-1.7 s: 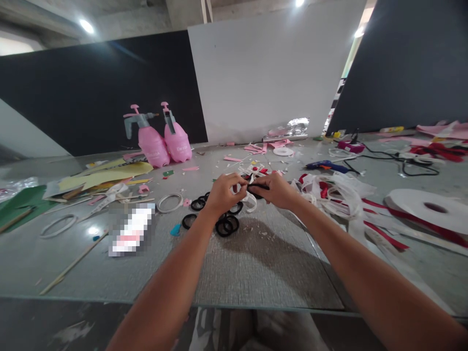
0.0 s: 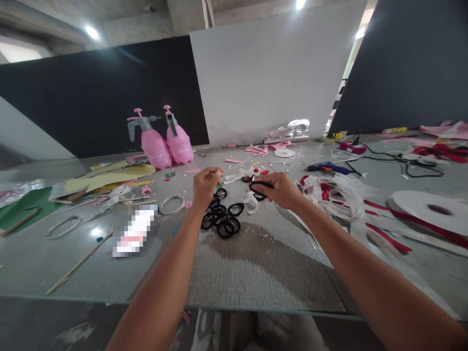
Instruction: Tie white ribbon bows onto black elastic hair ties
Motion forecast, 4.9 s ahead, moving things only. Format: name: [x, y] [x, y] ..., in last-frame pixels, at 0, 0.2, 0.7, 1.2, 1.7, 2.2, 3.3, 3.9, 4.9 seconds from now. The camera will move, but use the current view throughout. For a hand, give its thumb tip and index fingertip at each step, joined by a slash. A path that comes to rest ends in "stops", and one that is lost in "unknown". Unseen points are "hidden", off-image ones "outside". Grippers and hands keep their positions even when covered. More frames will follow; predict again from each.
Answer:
black hair tie with white ribbon bow: [255, 188] [254, 186] [253, 187] [252, 189] [251, 188] [253, 193] [245, 184] [248, 183] [249, 183]
left hand: [219, 171]/[222, 173] [249, 184]/[248, 183] [248, 187]/[249, 189] [245, 189]/[247, 192] [244, 186]/[243, 189] [237, 180]/[237, 184] [245, 177]/[240, 178] [247, 179]/[248, 183] [250, 187]/[248, 190]
right hand: [251, 187]/[252, 192] [252, 186]/[255, 194] [251, 188]/[261, 196] [250, 190]/[254, 198] [249, 192]/[254, 199] [248, 193]/[243, 195] [248, 185]/[247, 174] [249, 186]/[250, 174] [256, 186]/[250, 185]

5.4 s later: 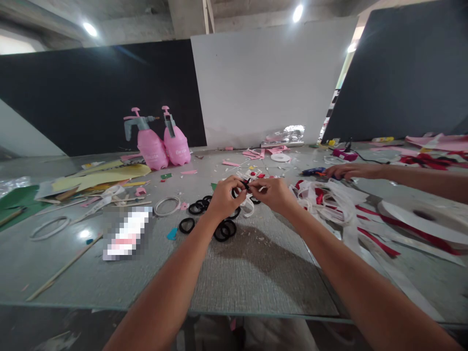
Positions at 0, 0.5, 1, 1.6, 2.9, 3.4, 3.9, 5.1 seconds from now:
tangled bunch of white ribbon: [328, 204] [328, 204] [328, 204] [328, 204] hidden [313, 219] hidden [323, 215]
left hand: [247, 191]/[245, 194] [246, 190]/[243, 195] [230, 179]/[236, 184] [231, 179]/[236, 187] [218, 178]/[225, 191] [239, 187]/[239, 196] [239, 200]/[233, 200] [262, 209]/[264, 207]
right hand: [252, 190]/[249, 192] [255, 193]/[251, 193] [270, 178]/[268, 182] [259, 196]/[260, 193] [245, 167]/[247, 167] [295, 194]/[294, 195] unknown

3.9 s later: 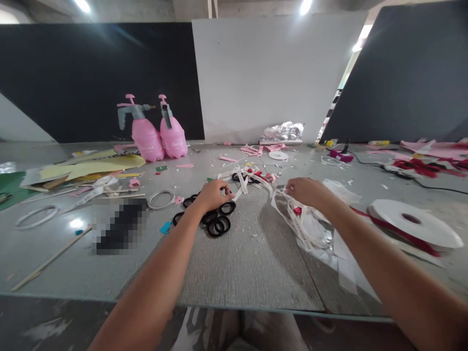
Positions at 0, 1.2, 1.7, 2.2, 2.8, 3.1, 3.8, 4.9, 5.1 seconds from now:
tangled bunch of white ribbon: hidden [316, 214] [311, 211] [324, 210] [336, 210] stops
left hand: [234, 196]/[228, 197] [257, 207]/[259, 205] [253, 209]/[257, 209] [254, 208]/[257, 209] [249, 182]/[250, 195] [255, 192]/[250, 199] [242, 182]/[241, 189] [248, 184]/[244, 192] [230, 171]/[230, 179]

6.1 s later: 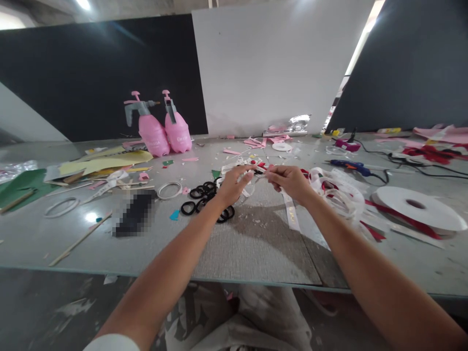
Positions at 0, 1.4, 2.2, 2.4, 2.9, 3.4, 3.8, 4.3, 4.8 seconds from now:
white ribbon strip: [259, 175] [258, 184] [258, 184] [257, 186] [266, 176] [261, 179] [266, 166] [258, 178] [262, 183]
left hand: [252, 174]/[256, 173] [257, 186]/[259, 187] [256, 185]/[258, 186] [256, 188]/[258, 190] [255, 182]/[256, 183] [257, 184]/[255, 189] [248, 173]/[248, 178] [256, 181]/[257, 178] [258, 180]/[259, 188]
right hand: [266, 174]/[267, 180] [263, 185]/[259, 186] [262, 185]/[258, 184] [263, 187]/[259, 189] [282, 171]/[280, 177] [265, 177]/[266, 180] [295, 158]/[295, 164] [260, 181]/[261, 181] [269, 179]/[270, 181]

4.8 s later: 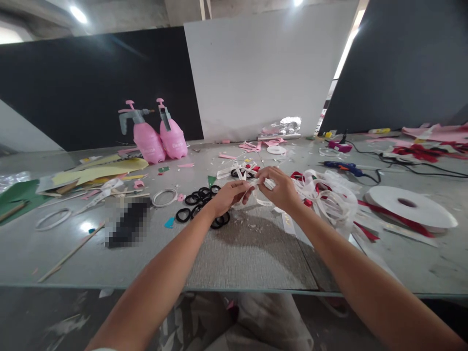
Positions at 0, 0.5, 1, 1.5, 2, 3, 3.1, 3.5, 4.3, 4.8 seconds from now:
right hand: [262, 183]/[262, 185] [252, 186]/[255, 187] [257, 187]/[254, 189] [258, 189]/[253, 189] [257, 189]/[251, 189] [257, 189]/[251, 189] [258, 190]/[251, 190] [259, 188]/[253, 186] [261, 186]/[255, 185] [253, 186]/[252, 188]

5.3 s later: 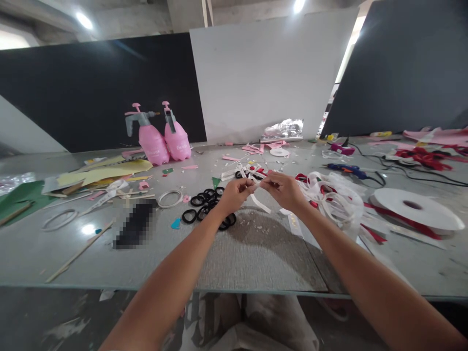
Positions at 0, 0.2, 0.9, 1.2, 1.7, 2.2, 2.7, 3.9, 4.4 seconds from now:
left hand: [257, 188]/[254, 190] [245, 179]/[242, 184] [258, 187]/[258, 188] [259, 188]/[256, 190] [260, 189]/[258, 192] [256, 185]/[255, 188] [259, 188]/[257, 189] stops
right hand: [263, 182]/[264, 187] [293, 163]/[291, 171] [262, 184]/[263, 182] [261, 185]/[260, 187] [264, 189]/[258, 190] [266, 184]/[262, 184] [263, 188]/[261, 189] stops

